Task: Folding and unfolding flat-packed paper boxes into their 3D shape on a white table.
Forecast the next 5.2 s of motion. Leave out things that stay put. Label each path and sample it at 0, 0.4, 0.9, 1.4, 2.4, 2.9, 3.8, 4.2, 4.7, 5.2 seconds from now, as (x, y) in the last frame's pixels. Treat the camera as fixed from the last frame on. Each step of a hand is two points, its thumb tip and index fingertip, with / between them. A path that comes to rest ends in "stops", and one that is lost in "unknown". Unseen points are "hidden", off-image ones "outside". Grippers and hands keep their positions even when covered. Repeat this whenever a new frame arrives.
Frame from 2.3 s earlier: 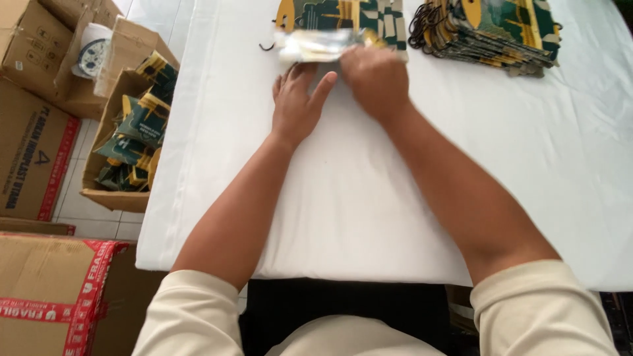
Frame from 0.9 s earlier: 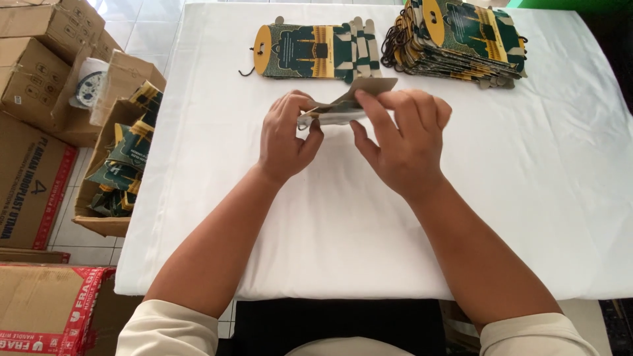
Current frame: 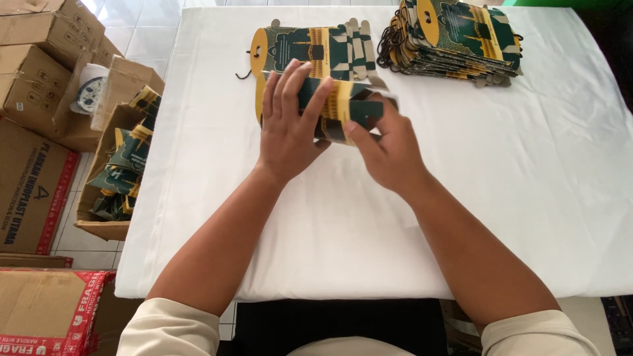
green and gold paper box with cord: (324, 109) (339, 107) (340, 110) (337, 108) (336, 107) (325, 107) (339, 100) (344, 101) stops
left hand: (342, 113)/(329, 82) (357, 148)/(333, 79) (341, 129)/(307, 78) (347, 133)/(340, 105) (300, 111)/(309, 106) (297, 101)/(311, 104) (344, 153)/(339, 120) (337, 138)/(329, 110) (333, 136)/(333, 128) (341, 138)/(339, 127)
right hand: (350, 122)/(348, 99) (352, 109)/(371, 94) (365, 105)/(360, 100) (345, 121)/(348, 99) (369, 102)/(360, 101) (345, 128)/(345, 111) (345, 141)/(357, 106) (346, 132)/(346, 109) (351, 125)/(352, 122) (343, 131)/(340, 122)

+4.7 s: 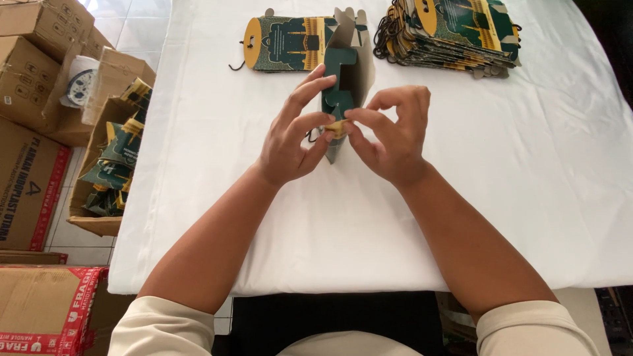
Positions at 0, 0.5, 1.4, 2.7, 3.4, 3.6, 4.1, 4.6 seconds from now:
green and gold paper box with cord: (342, 94) (342, 94) (349, 92) (330, 101) (338, 86) (344, 97) (346, 106) (346, 107)
left hand: (330, 129)/(330, 121) (338, 131)/(336, 119) (338, 130)/(334, 101) (337, 143)/(329, 126) (313, 114)/(297, 97) (315, 115)/(312, 98) (332, 125)/(320, 120) (334, 128)/(314, 127)
right hand: (348, 117)/(349, 114) (340, 124)/(337, 114) (362, 103)/(355, 90) (343, 130)/(334, 122) (397, 94)/(409, 52) (368, 100)/(357, 93) (338, 108)/(345, 105) (342, 105)/(353, 112)

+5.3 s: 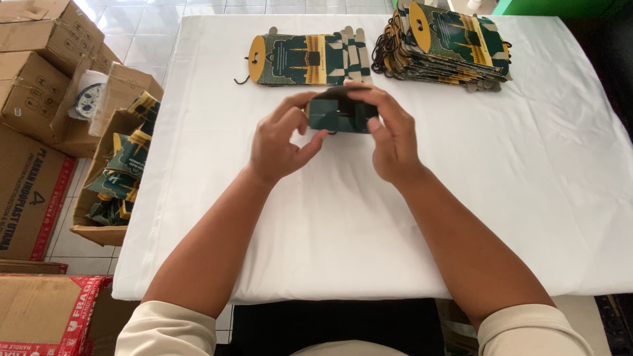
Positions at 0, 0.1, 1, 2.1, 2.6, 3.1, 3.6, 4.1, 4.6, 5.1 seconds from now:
green and gold paper box with cord: (340, 111) (333, 110) (331, 115) (330, 100) (329, 101) (326, 106) (333, 123) (336, 127) stops
left hand: (326, 130)/(300, 135) (320, 127)/(296, 129) (339, 132)/(335, 117) (314, 118)/(304, 95) (310, 117)/(296, 92) (326, 145)/(309, 91) (344, 160)/(324, 119) (347, 162)/(327, 130) (344, 160)/(324, 128) (342, 157)/(319, 129)
right hand: (374, 117)/(346, 96) (369, 114)/(344, 97) (343, 119)/(346, 108) (355, 111)/(357, 88) (353, 115)/(358, 89) (323, 152)/(341, 107) (351, 141)/(341, 97) (341, 133)/(343, 103) (340, 125)/(358, 103) (337, 133)/(364, 65)

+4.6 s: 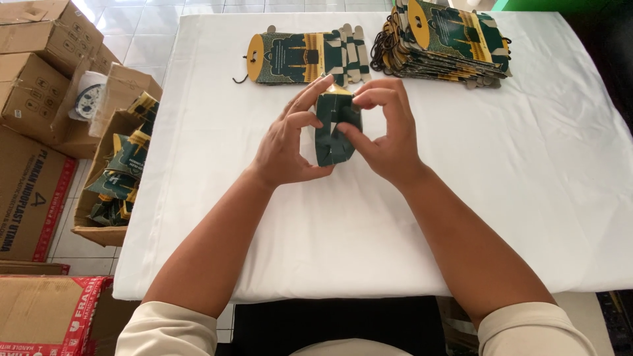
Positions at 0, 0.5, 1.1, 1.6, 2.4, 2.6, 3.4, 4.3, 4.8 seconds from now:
green and gold paper box with cord: (336, 125) (336, 124) (340, 126) (328, 101) (331, 118) (331, 118) (326, 64) (323, 103) (336, 117)
left hand: (343, 158)/(322, 126) (341, 155)/(317, 127) (348, 157)/(328, 129) (340, 143)/(280, 71) (332, 149)/(314, 106) (331, 149)/(314, 109) (304, 104)/(276, 82) (337, 139)/(301, 89) (336, 146)/(318, 99)
right hand: (338, 122)/(357, 101) (336, 131)/(362, 62) (348, 118)/(356, 86) (342, 125)/(350, 91) (340, 137)/(347, 107) (341, 137)/(348, 109) (359, 100)/(424, 52) (349, 119)/(356, 75) (354, 123)/(355, 131)

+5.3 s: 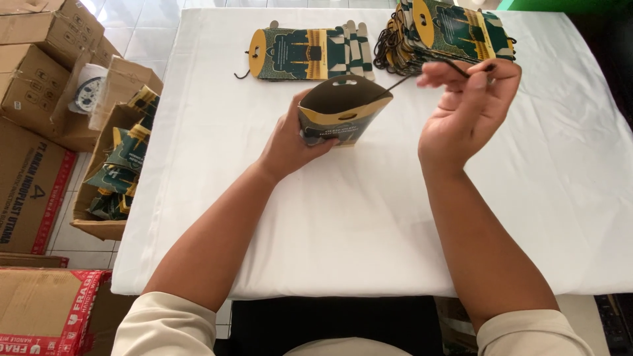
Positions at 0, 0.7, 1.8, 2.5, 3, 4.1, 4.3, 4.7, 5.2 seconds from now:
green and gold paper box with cord: (341, 113) (333, 112) (333, 113) (333, 113) (332, 115) (328, 114) (328, 113) (328, 112) (336, 113)
left hand: (337, 142)/(317, 92) (340, 141)/(304, 76) (322, 116)/(311, 107) (322, 116)/(275, 59) (317, 111)/(298, 103) (326, 115)/(331, 85) (321, 112)/(322, 100) (322, 122)/(319, 99) (327, 121)/(330, 123)
right hand: (481, 74)/(474, 76) (366, 106)/(369, 92) (352, 115)/(356, 93) (353, 114)/(383, 60) (351, 112)/(363, 97) (341, 120)/(333, 88) (340, 119)/(346, 96) (349, 114)/(355, 92) (350, 116)/(352, 118)

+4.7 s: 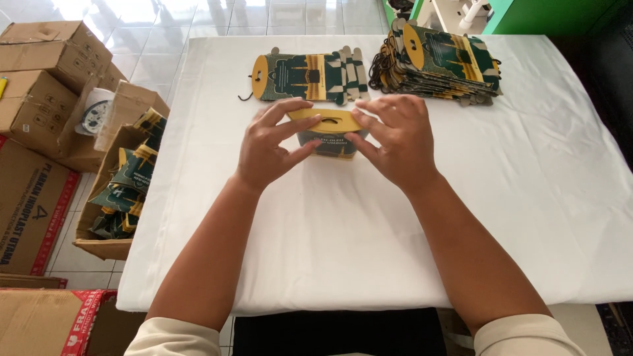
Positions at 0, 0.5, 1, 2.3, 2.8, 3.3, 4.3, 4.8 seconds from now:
green and gold paper box with cord: (328, 132) (335, 133) (331, 132) (107, 125) (47, 186) (80, 184) (118, 197) (118, 197)
left hand: (322, 141)/(320, 120) (327, 139)/(329, 141) (327, 139)/(331, 136) (61, 122)/(55, 125) (24, 204)/(17, 208) (102, 186)/(104, 191) (314, 144)/(313, 130) (310, 140)/(303, 112)
right hand: (347, 133)/(352, 112) (348, 135)/(350, 136) (347, 132)/(346, 128) (320, 183)/(315, 159) (314, 189)/(309, 167) (312, 188)/(307, 167) (321, 111)/(326, 107) (339, 65)/(330, 77)

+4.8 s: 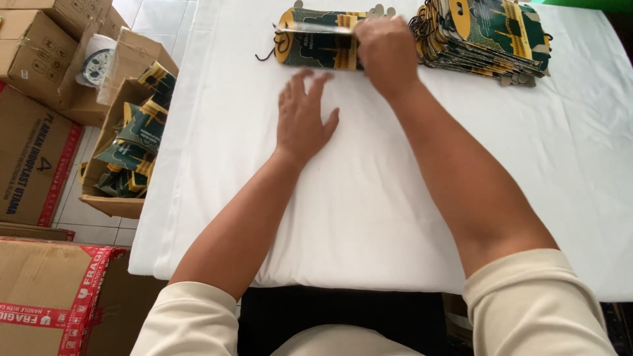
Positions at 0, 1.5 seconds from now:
green and gold paper box with cord: (331, 31) (351, 93)
left hand: (334, 110)/(330, 77) (332, 100)/(329, 94)
right hand: (375, 24)/(362, 39) (379, 109)/(390, 85)

